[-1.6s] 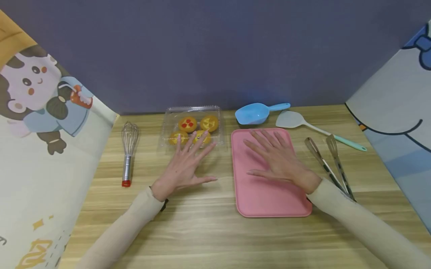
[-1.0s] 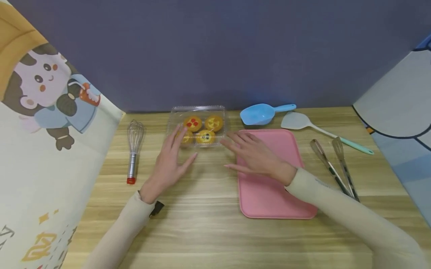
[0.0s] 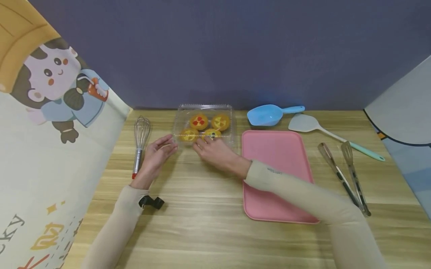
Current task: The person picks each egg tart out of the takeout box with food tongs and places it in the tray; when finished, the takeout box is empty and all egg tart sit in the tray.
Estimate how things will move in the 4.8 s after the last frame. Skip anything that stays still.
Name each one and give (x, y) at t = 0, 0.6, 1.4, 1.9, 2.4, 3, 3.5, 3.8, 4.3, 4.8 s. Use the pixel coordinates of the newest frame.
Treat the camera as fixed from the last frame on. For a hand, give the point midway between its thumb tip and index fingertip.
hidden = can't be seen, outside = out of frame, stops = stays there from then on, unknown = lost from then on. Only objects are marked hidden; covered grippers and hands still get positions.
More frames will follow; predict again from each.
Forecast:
clear plastic takeout box: (204, 129) (206, 133) (206, 150) (206, 150) (207, 150) (207, 150) (206, 150) (207, 150) (206, 151) (205, 157)
egg tart with red topping: (199, 122) (199, 127) (199, 143) (200, 143) (200, 143) (200, 143) (200, 143) (200, 143) (200, 143) (199, 151)
egg tart with yellow topping: (190, 135) (191, 141) (190, 160) (191, 161) (191, 161) (191, 161) (191, 161) (191, 161) (191, 161) (190, 169)
egg tart with blueberries: (212, 134) (214, 140) (216, 158) (216, 159) (216, 159) (216, 159) (216, 159) (216, 159) (216, 159) (215, 168)
egg tart with yellow topping: (221, 122) (222, 126) (223, 141) (224, 142) (224, 142) (224, 142) (224, 142) (224, 142) (224, 142) (223, 150)
left hand: (172, 141) (174, 149) (173, 170) (172, 170) (174, 170) (174, 169) (172, 164) (174, 153) (176, 149) (174, 156)
right hand: (201, 145) (204, 150) (199, 171) (195, 172) (195, 172) (195, 172) (214, 163) (227, 152) (236, 131) (239, 115)

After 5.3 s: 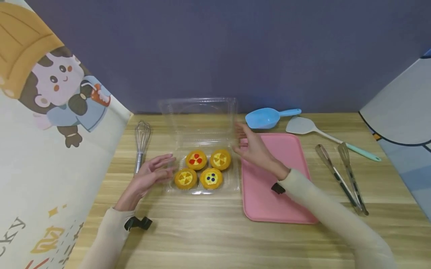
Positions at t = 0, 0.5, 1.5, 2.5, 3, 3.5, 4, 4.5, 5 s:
metal food tongs: (343, 176) (343, 176) (343, 176) (343, 176) (343, 176) (338, 172) (337, 171) (334, 160) (306, 154)
right hand: (235, 135) (235, 146) (237, 149) (321, 161) (352, 176) (351, 178) (351, 176) (350, 171) (322, 165)

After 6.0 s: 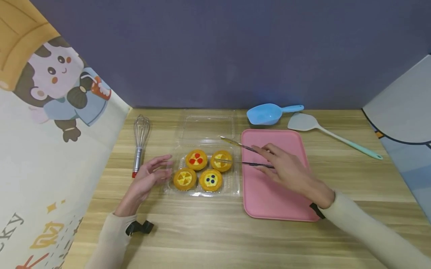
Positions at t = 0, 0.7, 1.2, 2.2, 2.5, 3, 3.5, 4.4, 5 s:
metal food tongs: (249, 155) (226, 157) (220, 158) (216, 159) (216, 159) (218, 159) (217, 168) (265, 153) (269, 153)
egg tart with red topping: (197, 159) (197, 159) (197, 159) (194, 159) (194, 159) (196, 158) (195, 161) (243, 140) (250, 144)
right hand: (257, 159) (234, 161) (226, 162) (221, 161) (221, 160) (224, 161) (227, 168) (278, 155) (283, 157)

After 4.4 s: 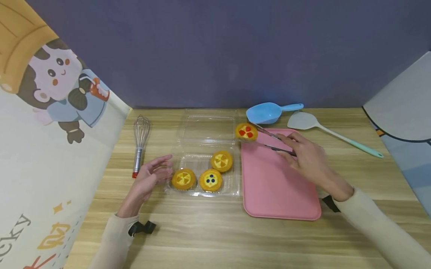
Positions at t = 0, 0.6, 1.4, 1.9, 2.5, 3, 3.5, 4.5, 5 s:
metal food tongs: (272, 141) (275, 143) (274, 143) (277, 141) (251, 148) (226, 161) (215, 167) (203, 168) (205, 163)
egg tart with yellow topping: (183, 179) (183, 179) (183, 179) (183, 179) (183, 179) (183, 179) (183, 179) (184, 175) (187, 166)
right hand: (280, 145) (285, 146) (284, 146) (287, 145) (260, 152) (234, 163) (222, 169) (209, 170) (212, 163)

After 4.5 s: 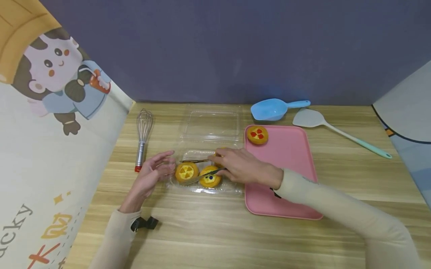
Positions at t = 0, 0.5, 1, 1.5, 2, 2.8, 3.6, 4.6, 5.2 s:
metal food tongs: (207, 167) (209, 162) (209, 162) (212, 160) (217, 157) (258, 145) (306, 144) stops
egg tart with yellow topping: (187, 173) (190, 164) (190, 164) (192, 161) (196, 157) (233, 139) (283, 135) (287, 136) (287, 136)
right hand: (213, 169) (216, 163) (215, 163) (218, 161) (225, 160) (268, 150) (317, 149) stops

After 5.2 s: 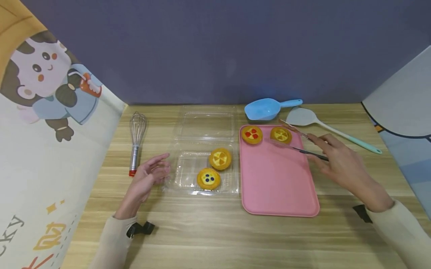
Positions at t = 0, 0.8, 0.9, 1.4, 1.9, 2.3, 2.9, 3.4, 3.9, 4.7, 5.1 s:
metal food tongs: (303, 143) (249, 161) (242, 163) (234, 168) (220, 163) (217, 164) (214, 161) (216, 161) (233, 148) (280, 142) (285, 150)
egg tart with blueberries: (209, 179) (209, 179) (209, 179) (209, 179) (199, 167) (196, 167) (193, 163) (194, 162) (208, 150) (253, 139) (259, 147)
right hand: (311, 148) (258, 161) (254, 162) (242, 167) (228, 162) (224, 163) (221, 160) (223, 160) (241, 150) (292, 146) (296, 153)

